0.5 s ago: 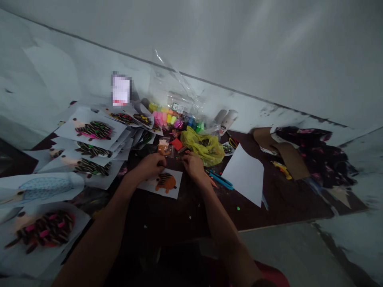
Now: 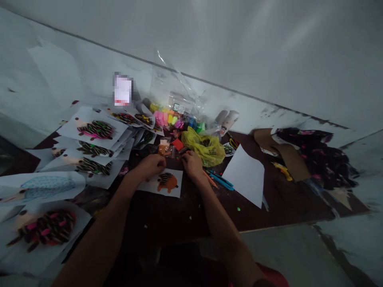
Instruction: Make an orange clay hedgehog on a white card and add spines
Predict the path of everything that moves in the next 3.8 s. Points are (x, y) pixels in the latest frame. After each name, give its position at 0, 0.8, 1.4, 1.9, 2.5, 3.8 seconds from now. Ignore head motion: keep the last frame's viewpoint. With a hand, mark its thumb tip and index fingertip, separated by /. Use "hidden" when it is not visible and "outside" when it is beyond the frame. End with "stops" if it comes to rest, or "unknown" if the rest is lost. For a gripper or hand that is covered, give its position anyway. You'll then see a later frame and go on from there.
small bag of orange clay: (165, 150) (166, 151) (174, 150) (174, 158) (171, 163) (171, 165)
left hand: (160, 167)/(164, 169) (162, 155)/(166, 153) (169, 148)/(173, 149) (179, 155)/(178, 156) (178, 158)/(173, 160) unknown
right hand: (183, 158)/(181, 157) (183, 156)/(181, 156) (181, 156)/(181, 145) (180, 155)/(180, 158) (180, 155)/(179, 160) (182, 159)/(185, 166)

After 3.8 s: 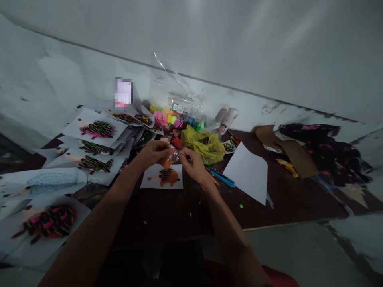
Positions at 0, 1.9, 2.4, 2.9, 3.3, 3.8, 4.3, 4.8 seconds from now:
small bag of peach clay: (164, 140) (168, 138) (166, 143) (170, 147) (168, 153) (165, 157) stops
right hand: (179, 154)/(183, 161) (184, 134)/(183, 138) (176, 133)/(175, 143) (178, 143)/(179, 150) (176, 146)/(177, 151) (171, 150)/(172, 153) (173, 150)/(176, 154) (170, 150)/(172, 154)

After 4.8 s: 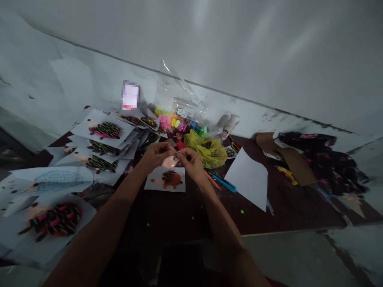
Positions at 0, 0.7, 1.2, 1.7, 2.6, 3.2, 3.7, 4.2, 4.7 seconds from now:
left hand: (177, 151)/(172, 154) (176, 150)/(172, 153) (178, 152)/(176, 151) (176, 153)/(172, 156) (175, 153)/(172, 155) (175, 153)/(169, 155) (177, 153)/(169, 156) (179, 162)/(176, 159) (176, 162)/(171, 161)
right hand: (176, 153)/(177, 157) (176, 153)/(178, 155) (178, 153)/(181, 156) (175, 154)/(177, 156) (177, 154)/(178, 158) (174, 156)/(176, 157) (177, 154)/(179, 158) (180, 152)/(184, 157) (182, 150)/(186, 158)

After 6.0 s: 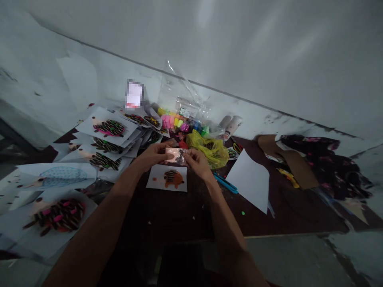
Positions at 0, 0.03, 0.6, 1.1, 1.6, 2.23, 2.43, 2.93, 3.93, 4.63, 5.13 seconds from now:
small bag of peach clay: (175, 155) (175, 155) (173, 154) (176, 130) (173, 136) stops
small bag of red clay: (183, 144) (183, 144) (183, 144) (183, 144) (183, 144) (187, 139) (189, 138) (174, 146) (171, 151) (169, 153) (165, 160)
left hand: (177, 157)/(174, 154) (176, 156)/(174, 153) (176, 162)/(172, 154) (172, 153)/(169, 151) (173, 156)/(172, 154) (173, 155)/(172, 149) (175, 152)/(173, 148) (175, 147)/(173, 147) (175, 148)/(169, 148) (172, 146)/(170, 144) (174, 152)/(172, 153)
right hand: (183, 152)/(186, 159) (182, 152)/(185, 158) (182, 156)/(185, 162) (182, 132)/(180, 139) (182, 134)/(180, 140) unknown

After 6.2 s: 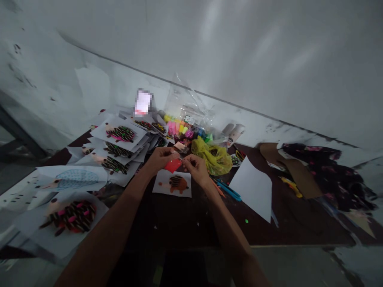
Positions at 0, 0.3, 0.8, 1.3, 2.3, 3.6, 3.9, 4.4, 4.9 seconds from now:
small bag of red clay: (174, 164) (175, 168) (177, 168) (182, 147) stops
small bag of dark clay: hidden hidden hidden hidden hidden (173, 153) (177, 158) (176, 164) (178, 162)
left hand: (181, 155)/(174, 159) (185, 158)/(178, 163) (184, 157)/(179, 161) (167, 157)/(173, 157) (170, 160)/(170, 162) (168, 154)/(171, 153) (179, 149)/(178, 151) (181, 156)/(178, 159) (182, 158)/(177, 161)
right hand: (181, 159)/(183, 164) (182, 162)/(184, 165) (183, 167)/(184, 169) (188, 146)/(187, 148) unknown

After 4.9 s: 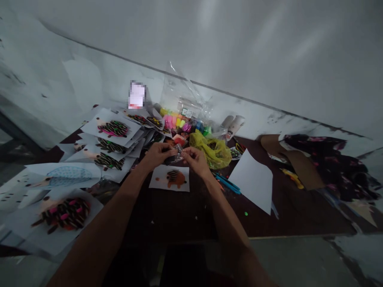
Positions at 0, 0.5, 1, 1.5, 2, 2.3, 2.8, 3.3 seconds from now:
small bag of dark clay: (174, 156) (176, 158) (174, 156) (171, 144) (168, 143) stops
left hand: (178, 152)/(174, 155) (176, 156)/(174, 156) (177, 150)/(172, 154) (169, 146)/(168, 141) (164, 163)/(170, 162) (163, 157)/(168, 158) (174, 152)/(174, 153) (179, 158)/(181, 156)
right hand: (181, 152)/(182, 155) (184, 151)/(185, 154) (180, 148)/(183, 155) (180, 143)/(184, 149) (180, 142)/(176, 143) (183, 152)/(182, 152) (187, 153)/(186, 155) (190, 158)/(191, 160)

